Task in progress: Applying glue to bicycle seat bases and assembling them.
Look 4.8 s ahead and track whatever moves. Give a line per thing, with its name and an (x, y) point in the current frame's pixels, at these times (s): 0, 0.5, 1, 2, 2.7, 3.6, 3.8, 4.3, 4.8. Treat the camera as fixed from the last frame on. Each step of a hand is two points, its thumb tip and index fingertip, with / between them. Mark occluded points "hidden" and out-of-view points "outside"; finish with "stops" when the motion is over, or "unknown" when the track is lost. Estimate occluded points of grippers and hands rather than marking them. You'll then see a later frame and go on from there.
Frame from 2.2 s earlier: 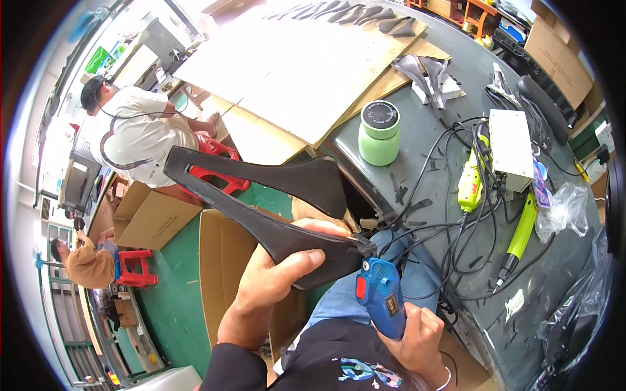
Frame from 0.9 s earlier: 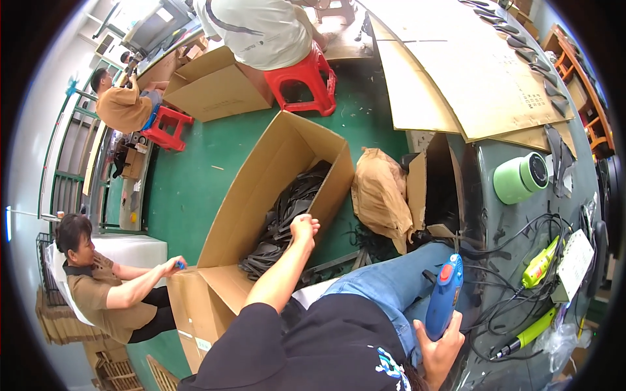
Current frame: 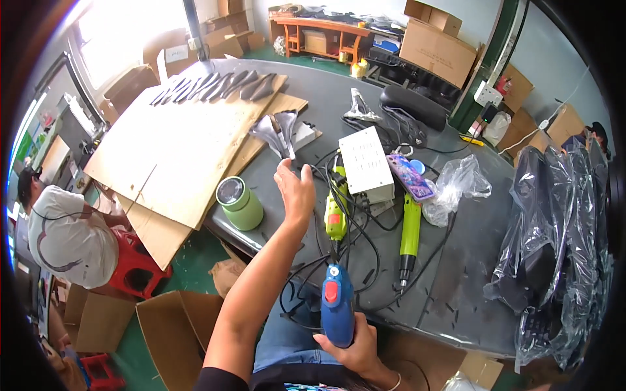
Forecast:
blue electric scissors: (337, 306) (343, 300) (375, 260) (312, 310) (292, 325) (329, 267) (358, 252) (335, 263) (289, 325)
black bicycle seat cover: (279, 134) (281, 135) (320, 217) (252, 271) (233, 274) (284, 325) (289, 317) (246, 313) (194, 316)
left hand: (312, 165)/(297, 156) (291, 153)/(294, 156) (322, 301)/(320, 292) (220, 289)/(235, 262) (229, 326)/(215, 281) (290, 323)/(293, 308) (238, 311)/(248, 309) (263, 312)/(292, 293) (198, 322)/(209, 279)
right hand: (315, 339)/(341, 319) (321, 334)/(345, 316) (335, 297)/(363, 280) (305, 342)/(326, 320) (294, 355)/(306, 331) (312, 313)/(334, 287) (329, 301)/(348, 280) (307, 318)/(332, 290) (287, 360)/(302, 330)

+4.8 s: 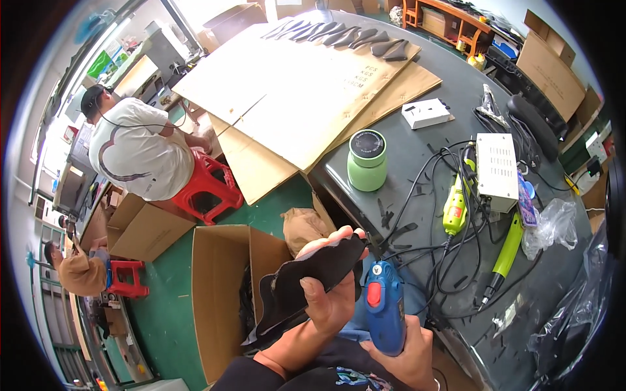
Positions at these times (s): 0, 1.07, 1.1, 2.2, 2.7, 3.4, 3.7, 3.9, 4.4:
blue electric scissors: (384, 308) (382, 305) (381, 305) (379, 307) (368, 312) (372, 321) (410, 295) (358, 320) (376, 310)
black bicycle seat cover: (305, 281) (279, 252) (278, 252) (264, 242) (308, 223) (320, 278) (320, 273) (320, 264) (280, 292)
left hand: (301, 286)/(327, 236) (341, 253)/(349, 233) (343, 254)/(348, 231) (344, 263)/(349, 241) (337, 273)/(356, 251) (373, 288)/(378, 275) (367, 335)/(371, 312) (316, 280)/(359, 233) (302, 265)/(300, 237)
right hand: (365, 344)/(396, 318) (367, 337)/(398, 319) (366, 337)/(398, 319) (368, 339)/(394, 319) (363, 345)/(385, 324) (353, 364)/(381, 338) (373, 334)/(406, 314) (349, 359)/(371, 328) (361, 344)/(390, 322)

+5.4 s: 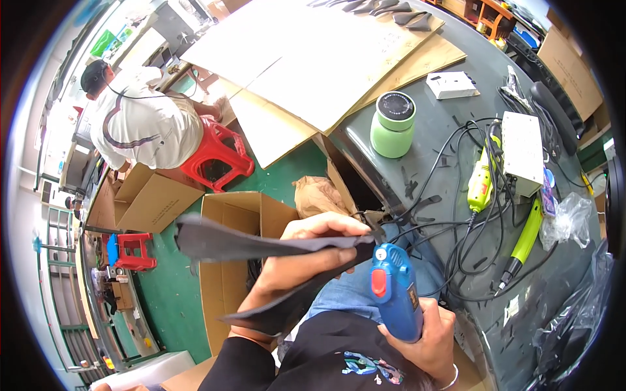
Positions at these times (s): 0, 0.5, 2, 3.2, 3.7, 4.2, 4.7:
blue electric scissors: (396, 292) (389, 297) (391, 289) (389, 286) (382, 296) (442, 262) (479, 242)
black bicycle seat cover: (279, 259) (255, 230) (304, 240) (314, 253) (338, 253) (369, 304) (374, 257)
left hand: (352, 254)/(365, 231) (340, 252)/(353, 242) (308, 219)/(302, 183) (353, 241)/(350, 206) (363, 265)/(379, 233) (383, 320)/(401, 290) (377, 270)/(394, 247)
right hand: (386, 329)/(411, 307) (386, 331)/(410, 312) (379, 324)/(409, 307) (384, 318)/(409, 301) (375, 328)/(400, 307) (398, 306)/(434, 284) (426, 280)/(457, 268)

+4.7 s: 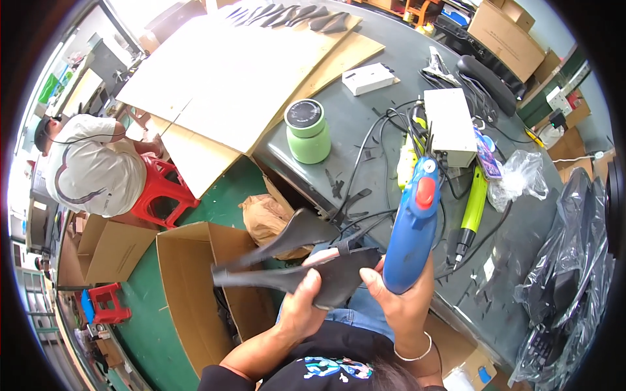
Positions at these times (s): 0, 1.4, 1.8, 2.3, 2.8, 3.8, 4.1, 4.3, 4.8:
blue electric scissors: (412, 227) (341, 291) (336, 294) (352, 278) (332, 283) (431, 264) (501, 245) (493, 234) (484, 245)
black bicycle seat cover: (308, 264) (224, 227) (221, 227) (236, 226) (208, 298) hidden hidden hidden hidden
left hand: (313, 276)/(330, 250) (230, 246)/(252, 223) (251, 256)/(268, 237) (240, 238)/(247, 231) (206, 295)/(209, 294) (314, 261)/(324, 254) (283, 365)/(352, 345) unknown
right hand: (364, 275)/(395, 256) (342, 321)/(363, 301) (342, 323)/(359, 302) (349, 310)/(371, 287) (334, 313)/(360, 276) (421, 294)/(448, 283) (476, 276)/(501, 272) (470, 261)/(494, 262) (456, 253)/(479, 262)

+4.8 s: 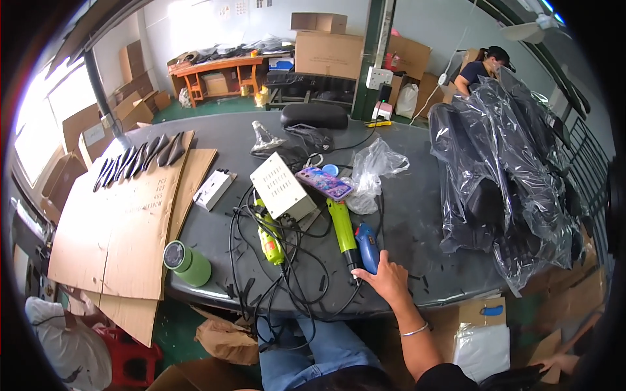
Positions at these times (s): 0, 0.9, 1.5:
right hand: (353, 272)/(383, 261) (366, 283)/(387, 261) (369, 285)/(390, 262)

